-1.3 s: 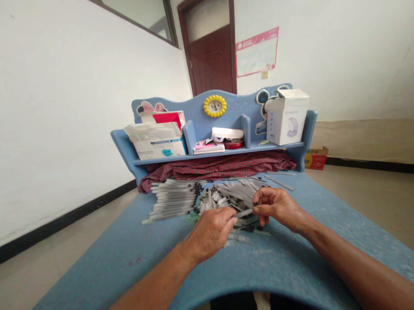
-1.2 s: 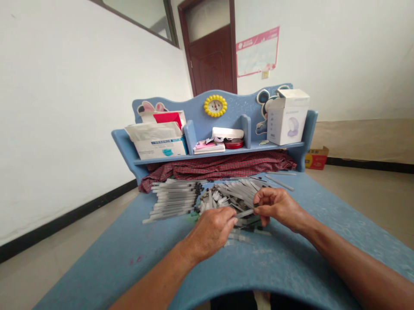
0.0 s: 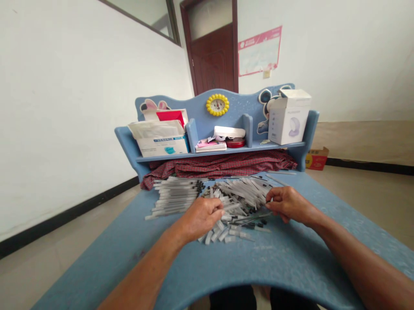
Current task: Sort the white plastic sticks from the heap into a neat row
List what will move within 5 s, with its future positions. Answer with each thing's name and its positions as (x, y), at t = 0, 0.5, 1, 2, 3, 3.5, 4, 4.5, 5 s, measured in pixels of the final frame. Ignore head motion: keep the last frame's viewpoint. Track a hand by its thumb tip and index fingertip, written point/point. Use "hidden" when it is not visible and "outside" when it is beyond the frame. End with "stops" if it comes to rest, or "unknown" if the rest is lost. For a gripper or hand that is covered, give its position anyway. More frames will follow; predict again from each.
translucent white pen barrel: (225, 208) (234, 211) (248, 220) (250, 216) (288, 211) (249, 189) (252, 187) (253, 187) (236, 203)
left hand: (223, 213)/(222, 219) (227, 217)/(225, 224) (241, 225)/(240, 229) (238, 223)/(229, 228) (272, 245)/(263, 238) (277, 254)/(264, 242) (177, 213)/(178, 215) (173, 216)/(175, 222) (227, 214)/(225, 215)
right hand: (267, 206)/(268, 206) (263, 204)/(263, 203) (252, 211)/(262, 223) (264, 219)/(279, 228) (292, 221)/(304, 237) (252, 188)/(260, 194) (257, 186)/(261, 194) (257, 187)/(262, 197) (242, 199)/(253, 214)

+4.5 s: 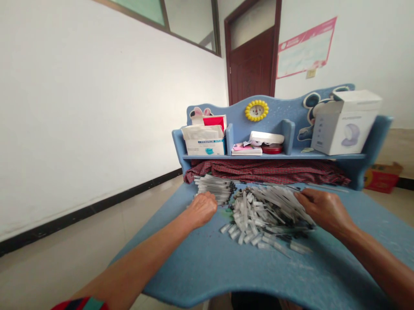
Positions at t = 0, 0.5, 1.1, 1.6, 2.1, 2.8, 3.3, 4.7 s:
translucent white pen barrel: (290, 194) (272, 206) (273, 211) (273, 211) stops
left hand: (209, 206)/(210, 212) (262, 215)/(260, 215) (266, 215)/(259, 220) (266, 215)/(260, 222) (265, 216)/(260, 226) stops
right hand: (295, 194)/(301, 206) (280, 203)/(290, 221) (279, 206)/(292, 221) (280, 211)/(287, 217) (280, 212)/(291, 223) (282, 212)/(289, 220) (281, 211)/(289, 221) (280, 212)/(292, 221)

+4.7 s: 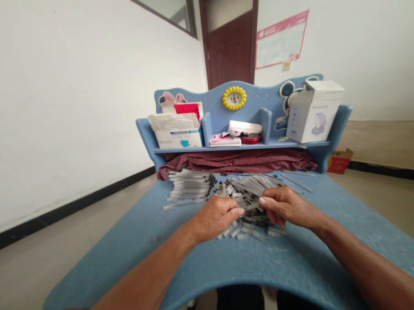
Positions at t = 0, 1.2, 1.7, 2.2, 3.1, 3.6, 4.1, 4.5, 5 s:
translucent white pen barrel: (251, 208) (252, 208) (250, 205) (227, 194) (235, 197) (234, 197) (237, 201) (243, 209) (246, 211)
thin pen refill: hidden hidden (264, 191) (281, 175) (272, 181) (265, 197) hidden hidden hidden
left hand: (242, 211)/(236, 222) (243, 213)/(235, 223) (241, 210)/(235, 221) (225, 195)/(217, 206) (230, 198)/(223, 209) (230, 199)/(221, 210) (232, 202)/(225, 212) (240, 210)/(231, 219) (242, 212)/(233, 220)
right hand: (257, 205)/(269, 212) (260, 202)/(264, 201) (264, 196)/(268, 193) (290, 168)/(298, 166) (282, 178)/(289, 178) (274, 199)/(275, 201) (282, 204)/(281, 208) (292, 194)/(296, 203) (300, 192)/(301, 200)

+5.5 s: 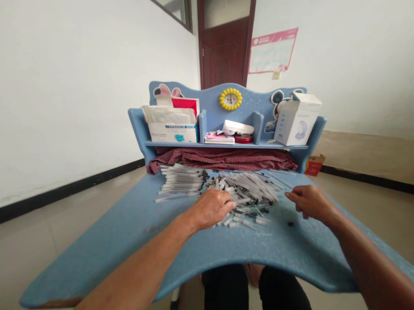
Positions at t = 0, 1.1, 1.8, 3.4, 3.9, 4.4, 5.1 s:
translucent white pen barrel: (238, 203) (241, 203) (244, 205) (266, 225) (350, 228) (338, 227) (283, 212)
small black pen cap: (290, 224) (327, 228) (266, 202) hidden hidden hidden hidden
left hand: (234, 203)/(226, 212) (236, 201)/(230, 208) (237, 207)/(230, 214) (249, 223)/(238, 232) (244, 219)/(234, 231) (295, 219)/(283, 220) (248, 216)/(241, 221)
right hand: (286, 195)/(293, 206) (326, 235)/(323, 237) (271, 200)/(273, 208) (285, 236)/(300, 249) (372, 254)/(388, 279) (353, 248)/(363, 271) (292, 205)/(283, 205)

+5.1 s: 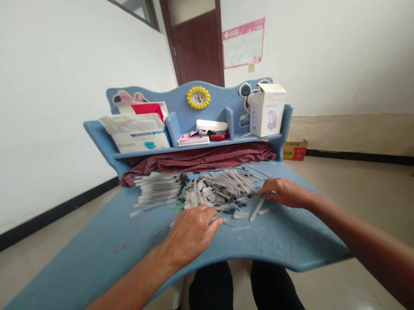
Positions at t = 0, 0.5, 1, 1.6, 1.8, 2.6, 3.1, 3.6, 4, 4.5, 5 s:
translucent white pen barrel: (259, 207) (251, 213) stops
left hand: (220, 219)/(216, 224) (214, 226)/(212, 229) (168, 210)/(165, 214) (156, 213)/(160, 214) (160, 212)/(163, 213) (208, 200)/(213, 198) (208, 201)/(214, 199) (209, 202)/(215, 202) (210, 203)/(215, 202) (210, 203)/(215, 203) (211, 205)/(216, 205)
right hand: (268, 197)/(260, 199) (271, 195)/(263, 196) (260, 206)/(258, 211) (224, 198)/(229, 207) (224, 193)/(227, 199) (220, 187)/(229, 199) (223, 190)/(233, 201) (221, 192)/(231, 199) (221, 193)/(230, 199) (222, 195)/(230, 198) (225, 195)/(235, 200)

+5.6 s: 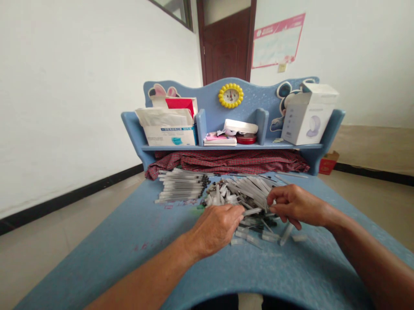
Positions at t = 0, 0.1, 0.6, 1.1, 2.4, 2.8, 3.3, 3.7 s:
translucent white pen barrel: (251, 212) (252, 213) (253, 216) (251, 202) (308, 214) (307, 194) (324, 189) (306, 168)
left hand: (240, 218)/(243, 217) (241, 219)/(243, 219) (243, 222)/(243, 223) (235, 211)/(236, 208) (200, 252)/(194, 267) (301, 235)/(295, 232) (307, 216)/(297, 212) (266, 219)/(258, 221)
right hand: (270, 210)/(270, 211) (267, 207)/(271, 212) (257, 214)/(272, 224) (265, 203)/(275, 210) (332, 230)/(351, 249) (318, 204)/(320, 220) (334, 202)/(326, 212) (297, 181)/(296, 185)

